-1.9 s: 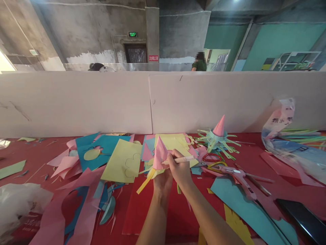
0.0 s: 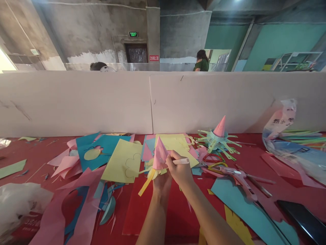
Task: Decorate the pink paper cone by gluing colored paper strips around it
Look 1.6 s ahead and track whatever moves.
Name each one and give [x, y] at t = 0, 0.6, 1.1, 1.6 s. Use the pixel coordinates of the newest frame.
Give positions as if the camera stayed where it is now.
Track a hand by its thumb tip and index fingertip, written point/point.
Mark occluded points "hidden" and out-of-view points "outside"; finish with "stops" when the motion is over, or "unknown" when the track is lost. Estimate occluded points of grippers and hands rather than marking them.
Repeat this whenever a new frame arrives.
pink paper cone with yellow and green strips: [160, 157] [165, 157] [174, 160] [178, 163]
white pen: [179, 161] [204, 154] [194, 152] [198, 151]
left hand: [160, 160]/[161, 151] [164, 158]/[164, 151] [173, 160]/[174, 155] [177, 160]/[182, 154]
right hand: [168, 157]/[172, 165] [189, 141]/[187, 148] [183, 143]/[177, 144] [184, 143]/[180, 147]

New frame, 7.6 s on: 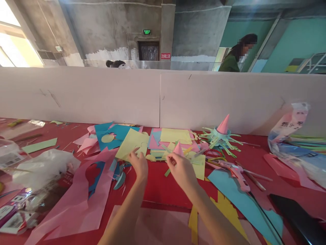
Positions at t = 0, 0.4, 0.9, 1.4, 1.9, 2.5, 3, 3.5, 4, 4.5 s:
light blue paper strip: hidden hidden [117, 157] [116, 179] [149, 147] [197, 161] [189, 161] [190, 159] [176, 168] [190, 152]
yellow paper sheet with flower outline: [133, 144] [137, 144] [142, 144] [136, 146] stops
right hand: [168, 157]/[167, 161] [163, 171]/[162, 175] [162, 178]/[160, 180] [163, 177]/[161, 180] [182, 163]/[172, 165] [206, 158]/[199, 154] [220, 155]/[218, 153] [215, 159]/[217, 153] [195, 176]/[192, 165] [210, 163]/[217, 151]

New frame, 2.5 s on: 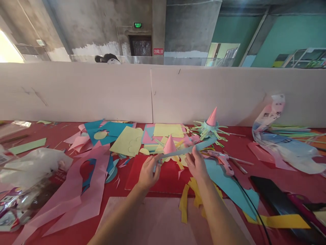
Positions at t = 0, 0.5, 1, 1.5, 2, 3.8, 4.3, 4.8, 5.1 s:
light blue paper strip: [185, 150] [179, 152] [180, 150] [167, 159] [180, 144] [167, 143] [165, 142] stops
left hand: [158, 163]/[163, 156] [155, 157]/[159, 157] [154, 159]/[158, 153] [150, 153]/[152, 148] [158, 162]/[165, 159] unknown
right hand: [194, 147]/[187, 145] [206, 144]/[206, 142] [203, 148]/[205, 143] [184, 164]/[181, 155] [198, 152]/[204, 141] [188, 149]/[182, 148] [178, 129]/[176, 127] [169, 137]/[167, 138] [169, 136]/[168, 137]

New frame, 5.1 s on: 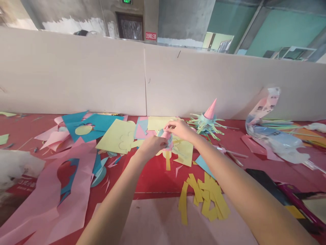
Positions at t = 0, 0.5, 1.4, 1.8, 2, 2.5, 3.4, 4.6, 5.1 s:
pink paper cone with yellow and green strips: [167, 138] [168, 144] stops
light blue paper strip: [162, 135] [167, 142] [170, 148] [172, 148] [173, 146] [173, 146] [174, 147] [174, 146] [169, 154]
left hand: [165, 146]/[166, 147] [163, 154]/[165, 158] [165, 155]/[169, 160] [166, 157]/[168, 161] [166, 153]/[168, 154] [162, 146]/[166, 151] [168, 152]/[170, 156] [167, 153]/[167, 157] [163, 153]/[166, 155]
right hand: [166, 130]/[165, 131] [168, 137]/[166, 138] [173, 155]/[168, 153] [174, 158]/[170, 159] [174, 156]/[171, 157] [176, 153]/[174, 153] [173, 156]/[172, 153] [172, 156]/[169, 156] [178, 153]/[174, 151]

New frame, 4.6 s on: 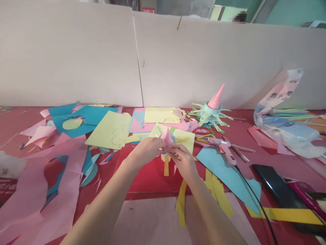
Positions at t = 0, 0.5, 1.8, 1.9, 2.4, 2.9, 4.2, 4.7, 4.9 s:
light blue paper strip: [172, 142] [167, 150] [169, 146] [169, 146] [169, 147] [172, 143] [170, 144] [169, 147] [169, 148]
left hand: [164, 150]/[164, 154] [160, 149]/[163, 151] [163, 150]/[164, 151] [163, 149]/[164, 151] [162, 143]/[160, 150] [166, 148]/[163, 153] [163, 149]/[165, 150] stops
right hand: [170, 152]/[166, 153] [176, 149]/[172, 147] [169, 152]/[167, 153] [169, 152]/[167, 153] [170, 152]/[168, 153] [169, 152]/[168, 154] [170, 151]/[168, 153] [172, 149]/[170, 146] [173, 149]/[170, 146]

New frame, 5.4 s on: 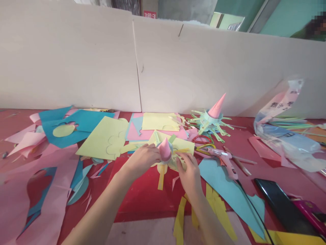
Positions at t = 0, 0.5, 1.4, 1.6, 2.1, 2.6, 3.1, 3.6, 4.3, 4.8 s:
pink paper cone with yellow and green strips: [165, 150] [164, 150] [162, 160] stops
light blue paper strip: [166, 161] [167, 159] [167, 158] [167, 157] [164, 159] [165, 149] [164, 147] [164, 148] [165, 149] [162, 147]
pink hot glue gun: [225, 159] [225, 159] [225, 158] [225, 156] [237, 156] [204, 155] [197, 157] [196, 157] [195, 157] [198, 158]
left hand: [161, 158]/[159, 164] [159, 158]/[155, 165] [158, 157]/[159, 164] [157, 157]/[159, 164] [157, 156]/[161, 158] [164, 153]/[162, 150] [163, 150]/[159, 149] [165, 152]/[159, 150] [166, 152]/[160, 151] [163, 149]/[158, 149]
right hand: [180, 159]/[175, 154] [177, 167]/[169, 154] [229, 163]/[231, 162] [224, 164]/[234, 167] [231, 164]/[240, 165] [195, 165]/[203, 164] [191, 168]/[198, 162] [191, 168]/[198, 160] [191, 168]/[197, 160] [195, 168]/[200, 163]

